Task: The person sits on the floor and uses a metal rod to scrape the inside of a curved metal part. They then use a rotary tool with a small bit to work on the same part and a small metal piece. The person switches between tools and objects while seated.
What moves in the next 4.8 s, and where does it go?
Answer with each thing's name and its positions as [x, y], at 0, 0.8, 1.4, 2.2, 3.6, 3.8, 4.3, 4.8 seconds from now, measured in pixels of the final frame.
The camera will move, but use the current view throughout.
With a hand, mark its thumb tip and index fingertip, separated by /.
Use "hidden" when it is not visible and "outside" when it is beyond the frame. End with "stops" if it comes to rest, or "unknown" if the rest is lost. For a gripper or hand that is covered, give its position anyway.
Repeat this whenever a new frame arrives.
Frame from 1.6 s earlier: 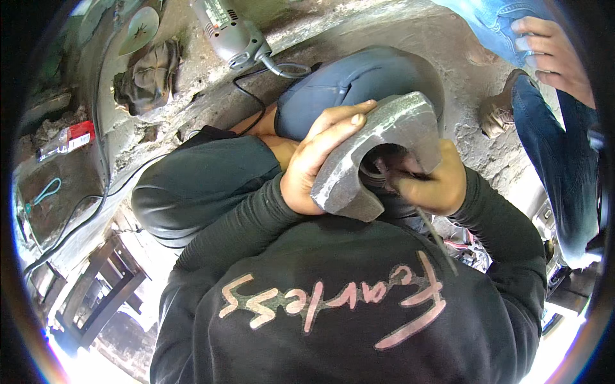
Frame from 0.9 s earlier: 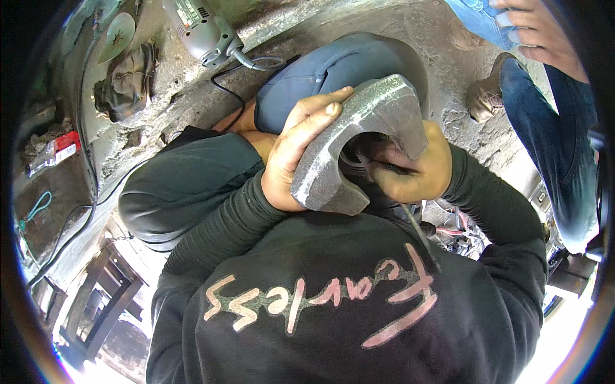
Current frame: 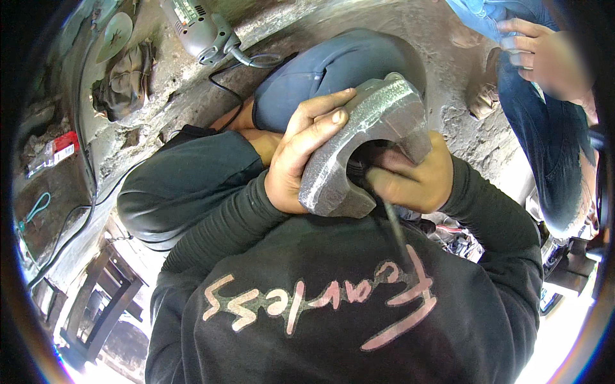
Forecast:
gray metal brake caliper: [361, 142] [362, 141] [367, 152] [362, 147] [346, 124] [348, 125] [346, 128] [351, 133]
long thin metal file: [392, 216] [400, 217] [416, 197] [426, 200] [398, 209] [405, 195] [402, 201] [404, 206]
left hand: [358, 169]/[337, 108] [373, 185]/[328, 114] [368, 176]/[334, 118] [368, 177]/[328, 128] [332, 150]/[338, 88] [336, 153]/[340, 91] [335, 155]/[336, 92] [343, 175]/[342, 97]
right hand: [379, 183]/[378, 175] [383, 176]/[379, 168] [376, 175]/[383, 164] [379, 161]/[386, 156] [367, 163]/[366, 157] [374, 171]/[372, 166] [365, 170]/[366, 165] [369, 178]/[370, 162]

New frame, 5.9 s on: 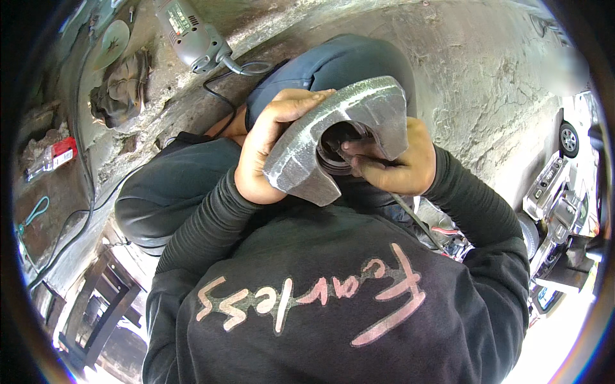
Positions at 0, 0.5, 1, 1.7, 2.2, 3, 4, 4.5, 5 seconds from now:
gray metal brake caliper: [336, 134] [352, 150] [328, 115] [319, 114] [321, 109] [329, 120] [330, 129] [329, 131] [331, 138]
long thin metal file: [402, 204] [415, 204] [392, 194] [463, 171] [463, 154] [390, 199] [381, 184] [401, 176] [400, 189]
folded piece of sandpaper: hidden hidden [336, 137] [408, 164] [412, 157] [331, 133] [336, 137] [337, 137] [339, 143]
left hand: [330, 166]/[315, 104] [347, 180]/[330, 121] [316, 139]/[304, 90] [309, 138]/[296, 87] [302, 133]/[304, 72] [312, 137]/[322, 80] [316, 138]/[318, 94] [315, 145]/[318, 94] [318, 149]/[320, 102]
right hand: [365, 167]/[361, 163] [363, 176]/[370, 168] [360, 157]/[353, 150] [467, 178]/[466, 163] [472, 160]/[468, 144] [352, 170]/[345, 162] [351, 166]/[345, 149] [355, 144]/[338, 146] [350, 145]/[351, 138]

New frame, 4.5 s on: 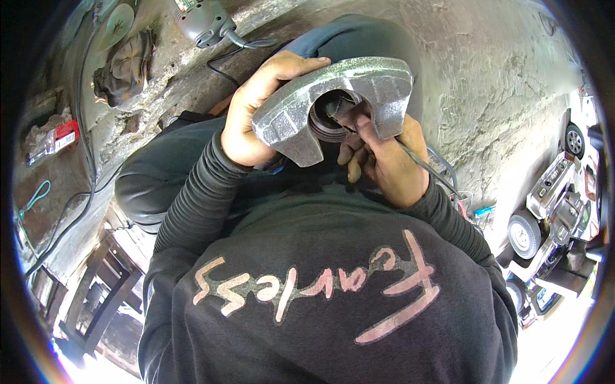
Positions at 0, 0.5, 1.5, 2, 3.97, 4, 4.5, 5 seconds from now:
gray metal brake caliper: [332, 102] [335, 108] [336, 109] [328, 105] [327, 107] [328, 108] [325, 102] [311, 79]
long thin metal file: [406, 151] [405, 165] [401, 162] [403, 149] [405, 146] [406, 139] [408, 125] [448, 133]
folded piece of sandpaper: [340, 109] [343, 116] [348, 124] [344, 125] [344, 128] [344, 131] [343, 127] [386, 115]
left hand: [318, 116]/[321, 65] [321, 121]/[323, 72] [317, 114]/[320, 82] [310, 108]/[311, 79] [309, 111]/[311, 80] [309, 112]/[311, 81] [304, 111]/[306, 77] [299, 95]/[295, 47]
right hand: [359, 117]/[342, 119] [353, 117]/[355, 112] [361, 111]/[363, 96] [350, 114]/[352, 102] [354, 111]/[350, 111] [353, 116]/[349, 115] [360, 125]/[354, 119] [444, 122]/[439, 127]

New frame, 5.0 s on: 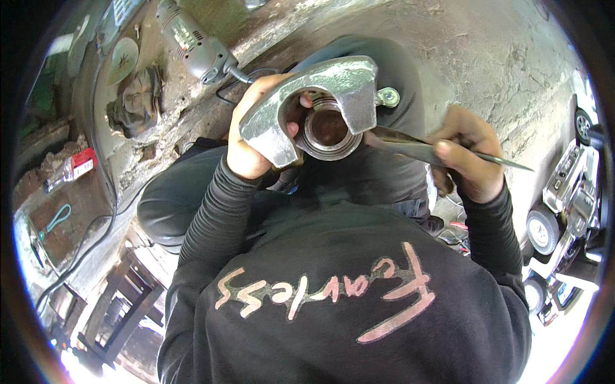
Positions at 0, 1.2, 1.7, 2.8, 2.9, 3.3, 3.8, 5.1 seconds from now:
gray metal brake caliper: [313, 109] [280, 118] [64, 216] [94, 176] [92, 178] [86, 188] [84, 213] [155, 156]
long thin metal file: [447, 153] [464, 128] [382, 74] [183, 64] [181, 61] [158, 27] hidden [158, 56]
folded piece of sandpaper: [386, 140] [435, 117] [309, 57] [124, 84] [121, 74] hidden hidden [139, 40]
left hand: [304, 127]/[295, 79] [272, 164]/[229, 92] [89, 241]/[60, 234] [105, 188]/[88, 188] [102, 189]/[88, 191] [99, 200]/[87, 199] [94, 221]/[89, 213] [174, 184]/[137, 168]
right hand: [441, 143]/[439, 146] [487, 114]/[469, 117] [392, 51]/[378, 63] [167, 75]/[164, 61] [160, 63]/[152, 54] [180, 23]/[162, 30] [185, 86]/[165, 81] [219, 163]/[212, 135]

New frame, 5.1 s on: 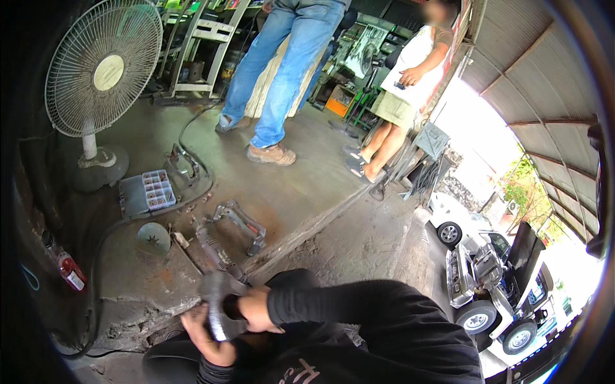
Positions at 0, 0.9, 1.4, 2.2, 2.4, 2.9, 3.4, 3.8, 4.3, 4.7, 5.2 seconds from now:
gray metal brake caliper: [223, 302] [314, 323] [314, 322] [316, 322] [316, 321] [317, 323] [307, 326] [275, 309] [177, 289] [119, 302] [126, 303]
dirty dark rag: hidden hidden hidden hidden hidden hidden hidden [340, 308] [228, 249] [104, 280] [112, 281]
left hand: [225, 324]/[204, 306] [308, 337]/[306, 319] [318, 340]/[307, 319] [307, 344]/[309, 319] [309, 342]/[310, 319] [308, 343]/[308, 319] [297, 341]/[295, 320] [271, 319]/[254, 307] [197, 312]/[149, 313] [123, 321]/[105, 328] [134, 320]/[107, 321]
right hand: [241, 325]/[235, 310] [317, 344]/[309, 325] [310, 345]/[306, 327] [315, 347]/[314, 335] [316, 343]/[313, 334] [319, 349]/[314, 337] [314, 348]/[311, 337] [341, 316]/[338, 297] [241, 270]/[226, 240] [150, 273]/[132, 251] [159, 301]/[143, 271]

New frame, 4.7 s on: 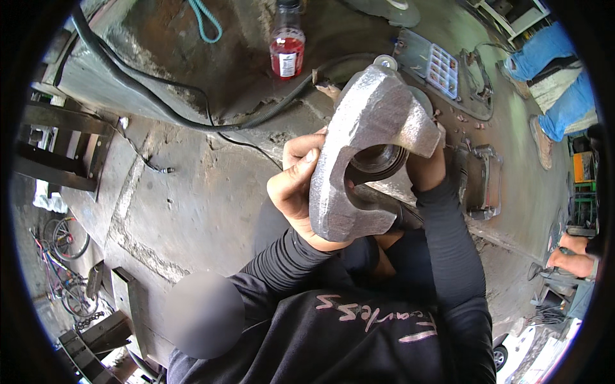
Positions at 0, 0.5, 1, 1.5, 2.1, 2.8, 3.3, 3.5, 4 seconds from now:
gray metal brake caliper: [367, 149] [361, 150] [474, 140] [516, 171] [499, 163] [509, 172] stops
dirty dark rag: [329, 92] [337, 102] [347, 115] stops
left hand: [346, 172]/[310, 162] [351, 175]/[314, 147] [445, 162]/[455, 111] [509, 157]/[509, 154] [492, 149]/[488, 144] [515, 148]/[508, 142] [490, 92]/[486, 81] [406, 104]/[404, 90] [402, 144]/[408, 136]
right hand: [396, 137]/[397, 100] [400, 185]/[410, 138] [362, 281]/[352, 262] [348, 282]/[336, 266] [348, 280]/[334, 272] [351, 279]/[338, 273] [357, 287]/[347, 267] [367, 286]/[355, 265] [446, 219]/[448, 200]

